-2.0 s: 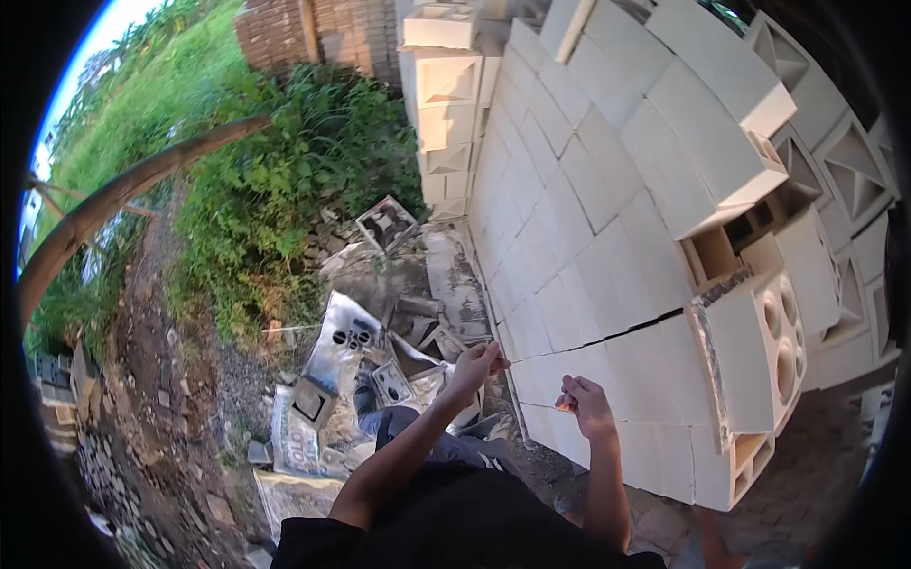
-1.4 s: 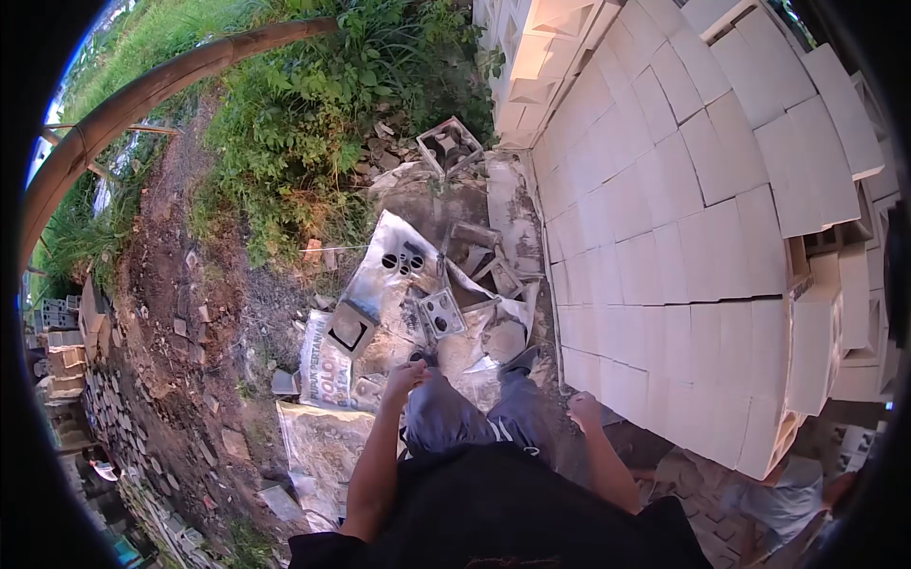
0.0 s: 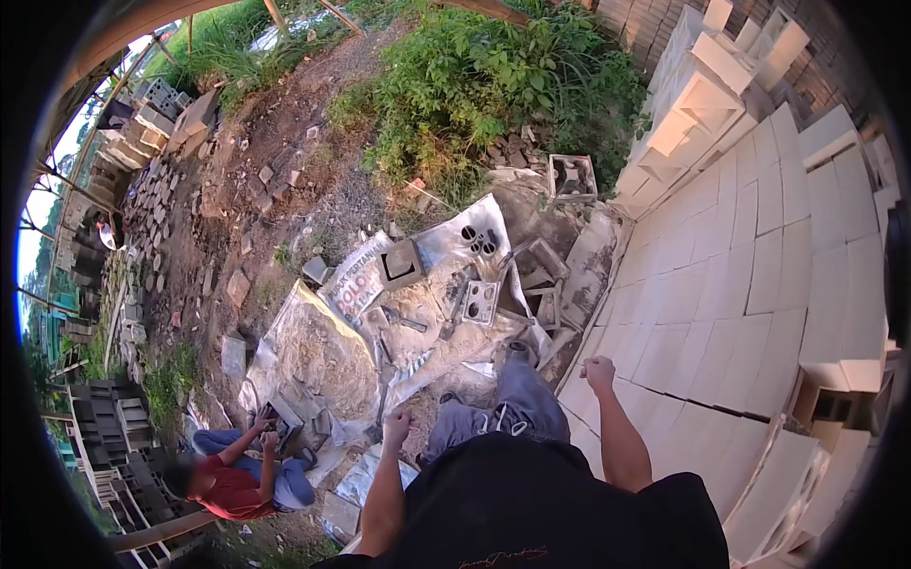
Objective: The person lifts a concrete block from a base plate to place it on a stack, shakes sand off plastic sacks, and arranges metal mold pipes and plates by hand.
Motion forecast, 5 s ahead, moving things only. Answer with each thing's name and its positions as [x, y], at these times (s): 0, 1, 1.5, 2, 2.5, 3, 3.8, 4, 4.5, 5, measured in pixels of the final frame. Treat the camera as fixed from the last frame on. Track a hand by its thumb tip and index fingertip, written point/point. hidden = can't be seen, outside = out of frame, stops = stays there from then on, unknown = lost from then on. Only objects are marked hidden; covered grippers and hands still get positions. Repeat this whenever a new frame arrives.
square metal plate with round holes: [480, 302] [480, 302] [480, 302] [480, 302] [482, 303] [494, 318] [504, 318] stops
metal-handled mallet: [457, 300] [457, 300] [457, 300] [457, 300] [457, 300] [457, 302] [432, 333] stops
left hand: [412, 412]/[413, 419] [372, 444]/[375, 451] [373, 394]/[374, 397] [419, 328]/[419, 333] [457, 318]/[456, 317] [456, 316]/[449, 312] [439, 320]/[436, 318] [440, 286]/[436, 281] [445, 282]/[437, 286] [449, 298]/[444, 295]
right hand: [588, 362]/[586, 364] [530, 396]/[531, 394] [530, 395]/[530, 398] [481, 335]/[485, 338] [484, 319]/[491, 320] [507, 325]/[510, 321] [462, 324]/[461, 322] [455, 340]/[455, 341] [451, 328]/[453, 329] [447, 326]/[447, 323]

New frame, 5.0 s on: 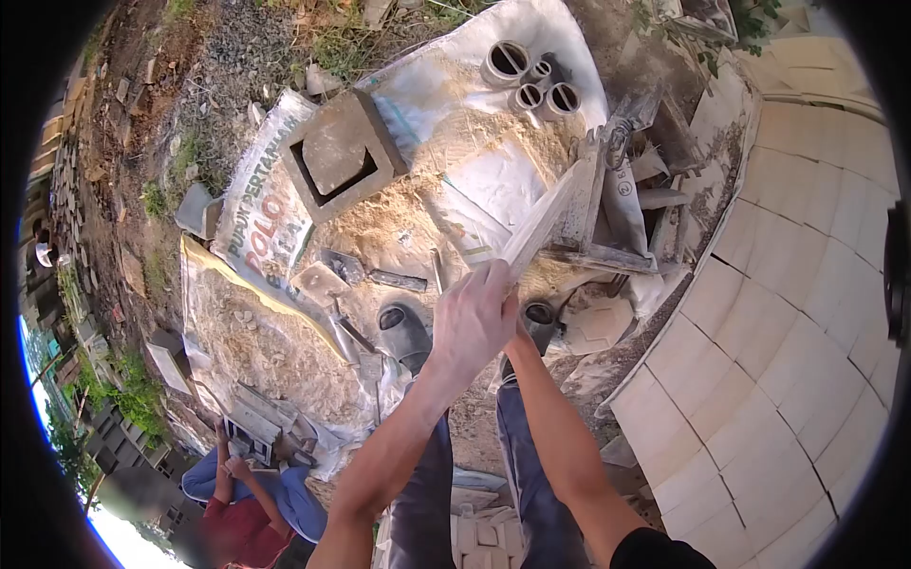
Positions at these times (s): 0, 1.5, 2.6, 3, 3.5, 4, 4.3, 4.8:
dark square base plate: [538, 228] [324, 150] stops
left hand: [515, 294]/[499, 285] [311, 213]/[279, 211] [507, 403]/[517, 412] [482, 390]/[491, 394] [411, 327]/[415, 323] [459, 314]/[464, 314] [580, 222]/[560, 201] [613, 157]/[603, 133]
right hand: [481, 297]/[478, 281] [386, 167]/[412, 148] [531, 412]/[526, 410] [513, 414]/[511, 408] [477, 304]/[484, 282] [556, 275]/[581, 246] [629, 238]/[637, 225] [610, 226]/[610, 223]

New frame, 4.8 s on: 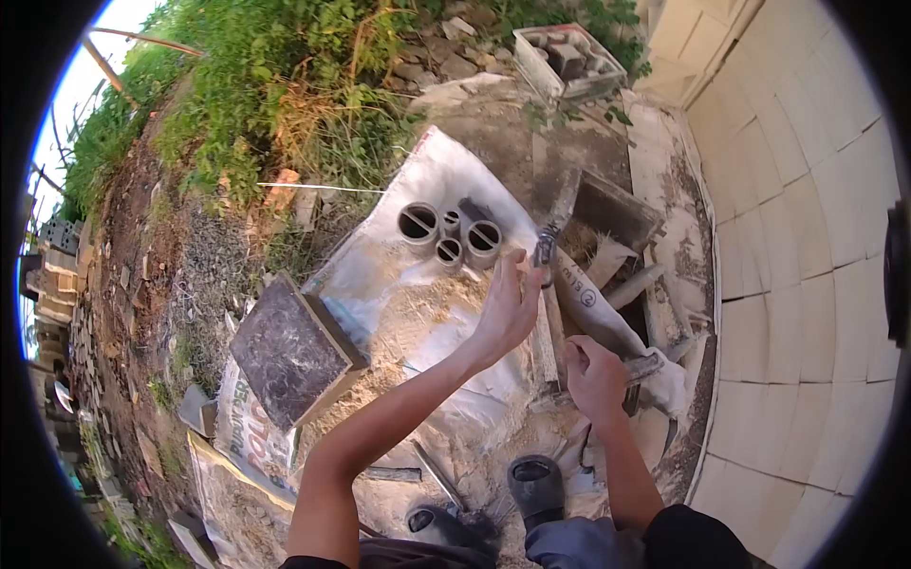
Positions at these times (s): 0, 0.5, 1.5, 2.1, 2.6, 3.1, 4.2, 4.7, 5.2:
dark square base plate: [289, 351] [291, 346] [225, 400] [258, 386] [254, 420] stops
gray patterned concrete block: [339, 356] [339, 356] [324, 335] [324, 336] [321, 338] [316, 342] [588, 528] [643, 488] [645, 490]
left hand: [537, 272]/[520, 252] [261, 384]/[252, 392] [218, 448]/[236, 445] [245, 434]/[259, 431] [237, 445]/[224, 451] [287, 399]/[280, 396] [583, 556]/[559, 546] [643, 509]/[650, 483] [514, 545]/[513, 551]
right hand: [572, 348]/[574, 344] [327, 347]/[341, 339] [309, 350]/[328, 322] [327, 356]/[329, 326] [323, 356]/[323, 323] [325, 354]/[327, 324] [643, 563]/[655, 543] [660, 530]/[668, 520] [543, 553]/[542, 552]

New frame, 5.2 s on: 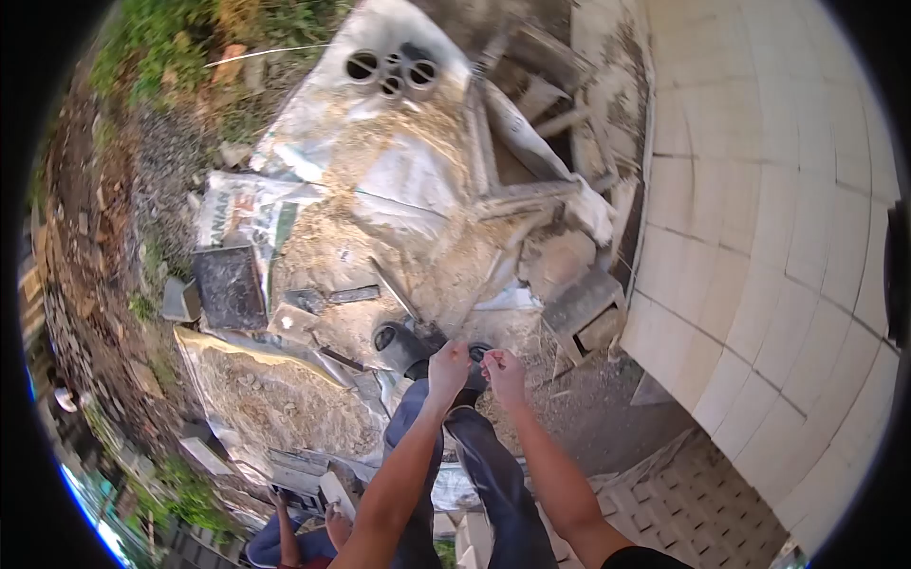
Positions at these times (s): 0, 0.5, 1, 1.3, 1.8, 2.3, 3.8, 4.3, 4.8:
square metal plate with round holes: [524, 199] [524, 199] [524, 199] [524, 199] [524, 199] [517, 203] [315, 243] [315, 239] [305, 226]
dark square base plate: [229, 287] [229, 287] [221, 289] [213, 239] [225, 213] stops
L-shaped metal mold half: [481, 145] [481, 145] [481, 145] [481, 145] [481, 145] [480, 141] [228, 146] [215, 149] [225, 141]
left hand: [463, 344]/[463, 353] [243, 316]/[236, 328] [215, 323]/[227, 320] [197, 280]/[208, 271] [316, 181]/[307, 167] [493, 216]/[490, 195] [271, 252]/[268, 247] [263, 248]/[271, 247] [247, 231]/[253, 237]
right hand: [488, 355]/[488, 355] [272, 247]/[274, 249] [208, 264]/[223, 243] [243, 200]/[253, 192] [457, 136]/[461, 131] [475, 167]/[495, 165] [222, 181]/[223, 136] [210, 147]/[204, 147] [296, 165]/[299, 173]

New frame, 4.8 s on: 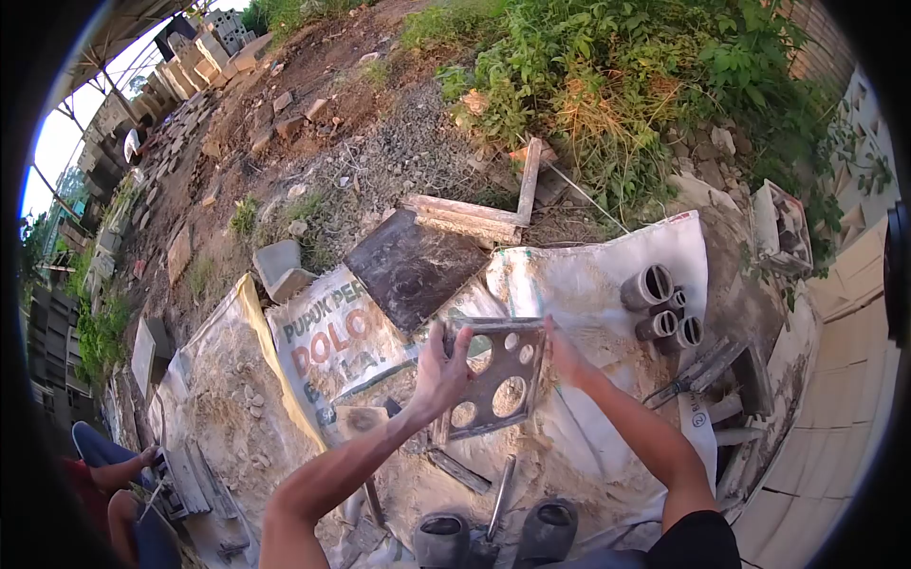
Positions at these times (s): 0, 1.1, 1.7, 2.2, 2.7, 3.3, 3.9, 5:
square metal plate with round holes: [492, 376] [387, 271] [390, 281] stops
large metal mold pipe: [646, 289] [646, 289] [654, 288] [477, 262] [350, 288] [350, 276] [352, 276] [344, 277]
bunch of three metal mold pipes: [670, 326] [670, 326] [671, 308] [661, 325] [475, 264] [391, 250] [398, 250] [402, 254]
left hand: [465, 329]/[453, 336] [435, 274]/[415, 249] [647, 306]/[668, 270] [482, 253]/[449, 238] [339, 267]/[332, 268] [352, 277]/[312, 266] [364, 295]/[325, 266] [676, 413]/[664, 400]
right hand: [548, 317]/[531, 324] [610, 266]/[611, 265] [653, 319]/[683, 289] [646, 330]/[663, 303] [471, 240]/[488, 240] [385, 256]/[412, 231] [401, 256]/[423, 226] [710, 390]/[702, 397]

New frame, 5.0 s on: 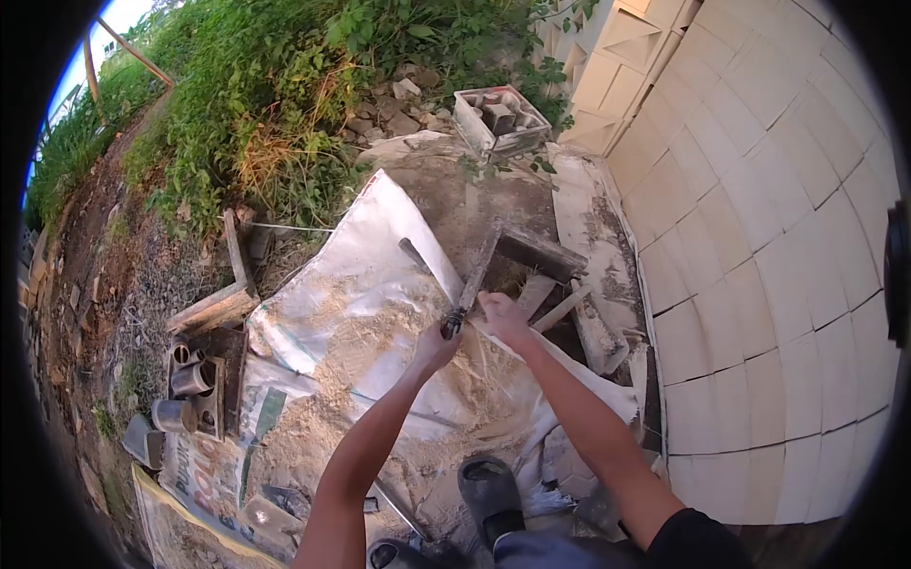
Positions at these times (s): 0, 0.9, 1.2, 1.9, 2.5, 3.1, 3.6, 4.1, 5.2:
L-shaped metal mold half with loop latch: [510, 249] [513, 211] [525, 228] stops
small dark metal tube: [413, 253] [425, 254] [415, 265] [197, 393] stops
white woven plastic sack: [399, 341] [399, 341] [399, 341] [399, 341] [399, 341] [377, 351] [418, 378] [454, 390] [457, 415]
left hand: [463, 338]/[448, 336] [417, 260]/[425, 248] [414, 278]/[408, 262] [193, 419]/[176, 404] [292, 370]/[287, 353] [380, 436]/[377, 410] [472, 525]/[466, 509] [557, 510]/[557, 494] [535, 561]/[537, 546]
right hand: [480, 298]/[485, 306] [526, 183]/[544, 175] [502, 221]/[508, 217] [209, 398]/[207, 389] [369, 314]/[363, 306] [478, 359]/[485, 339] [582, 443]/[581, 430] [552, 460]/[551, 430] [618, 532]/[620, 519]

